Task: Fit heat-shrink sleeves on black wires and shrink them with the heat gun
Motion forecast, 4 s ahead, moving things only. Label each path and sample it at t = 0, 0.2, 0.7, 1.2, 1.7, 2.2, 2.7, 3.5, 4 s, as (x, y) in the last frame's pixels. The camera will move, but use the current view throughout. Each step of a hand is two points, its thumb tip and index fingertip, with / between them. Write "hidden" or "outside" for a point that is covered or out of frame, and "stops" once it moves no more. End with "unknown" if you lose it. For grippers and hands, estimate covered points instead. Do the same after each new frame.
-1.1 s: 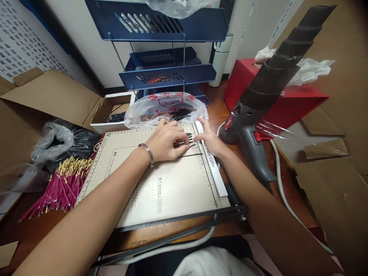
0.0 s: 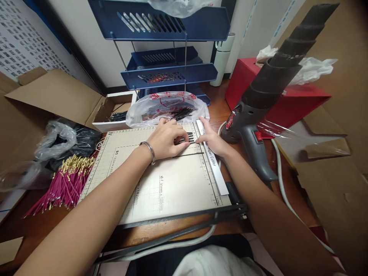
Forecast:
left hand: (189, 144)/(185, 146) (189, 144)/(185, 146) (192, 152)/(185, 149) (189, 147)/(184, 147) (189, 145)/(183, 146) (189, 144)/(182, 145) (189, 142)/(182, 144) stops

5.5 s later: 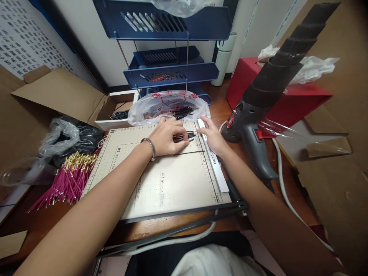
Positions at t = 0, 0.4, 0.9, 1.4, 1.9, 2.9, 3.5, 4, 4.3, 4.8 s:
left hand: (189, 142)/(184, 142) (189, 141)/(186, 142) (189, 141)/(186, 143) (189, 135)/(184, 137) (189, 138)/(185, 139) (185, 133)/(182, 135) (185, 131)/(182, 134) (183, 129)/(180, 132) stops
right hand: (197, 129)/(198, 115) (195, 132)/(197, 114) (197, 139)/(198, 114) (197, 135)/(198, 114) (194, 133)/(198, 115) (195, 132)/(197, 114) (193, 128)/(197, 115) (195, 130)/(197, 114) stops

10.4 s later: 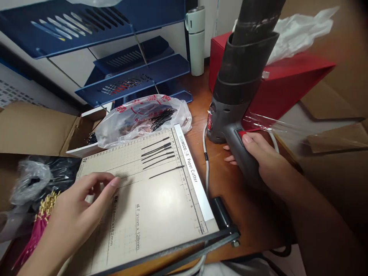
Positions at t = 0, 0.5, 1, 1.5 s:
left hand: (122, 181)/(118, 182) (131, 159)/(127, 163) (130, 138)/(131, 145) (130, 142)/(134, 148)
right hand: (240, 133)/(232, 138) (243, 129)/(231, 148) (272, 111)/(241, 129) (237, 106)/(211, 97)

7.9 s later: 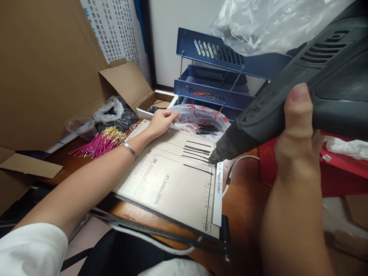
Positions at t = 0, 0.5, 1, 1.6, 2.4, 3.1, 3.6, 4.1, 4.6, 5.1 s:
dark grey heat gun: (299, 88) (306, 83) (322, 82) (328, 84) (318, 82) (325, 83) (332, 78) (317, 79) (308, 83) (326, 79)
left hand: (179, 113)/(173, 124) (180, 114)/(174, 125) (189, 136)/(190, 136) (194, 177)/(190, 152) (193, 171)/(191, 147) (192, 165)/(190, 146) (194, 157)/(192, 140) (196, 171)/(193, 146) (195, 168)/(191, 145) (187, 120)/(179, 126)
right hand: (293, 96)/(301, 73) (297, 90)/(304, 66) (318, 83)/(328, 57) (326, 85)/(335, 62) (322, 85)/(323, 63) (316, 85)/(334, 68) (315, 86)/(331, 64) (303, 84)/(312, 66) (298, 85)/(308, 68) (334, 77)/(335, 59)

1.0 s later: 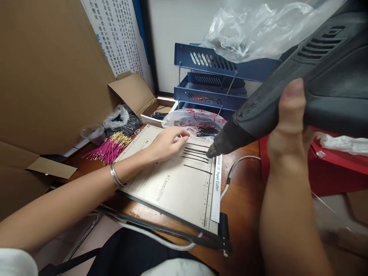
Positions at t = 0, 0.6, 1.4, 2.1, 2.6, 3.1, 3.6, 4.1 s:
dark grey heat gun: (296, 84) (303, 86) (295, 85) (303, 85) (308, 80) (293, 82) (286, 86) (302, 82)
left hand: (188, 138)/(190, 138) (193, 176)/(190, 153) (192, 170)/(190, 148) (191, 165)/(190, 147) (193, 157)/(192, 142) (195, 170)/(193, 147) (194, 167)/(191, 146) (186, 124)/(179, 129)
right hand: (289, 86)/(302, 62) (298, 88)/(308, 67) (295, 87)/(299, 67) (291, 88)/(312, 71) (291, 88)/(308, 68) (278, 88)/(291, 70) (275, 89)/(288, 72) (304, 80)/(310, 63)

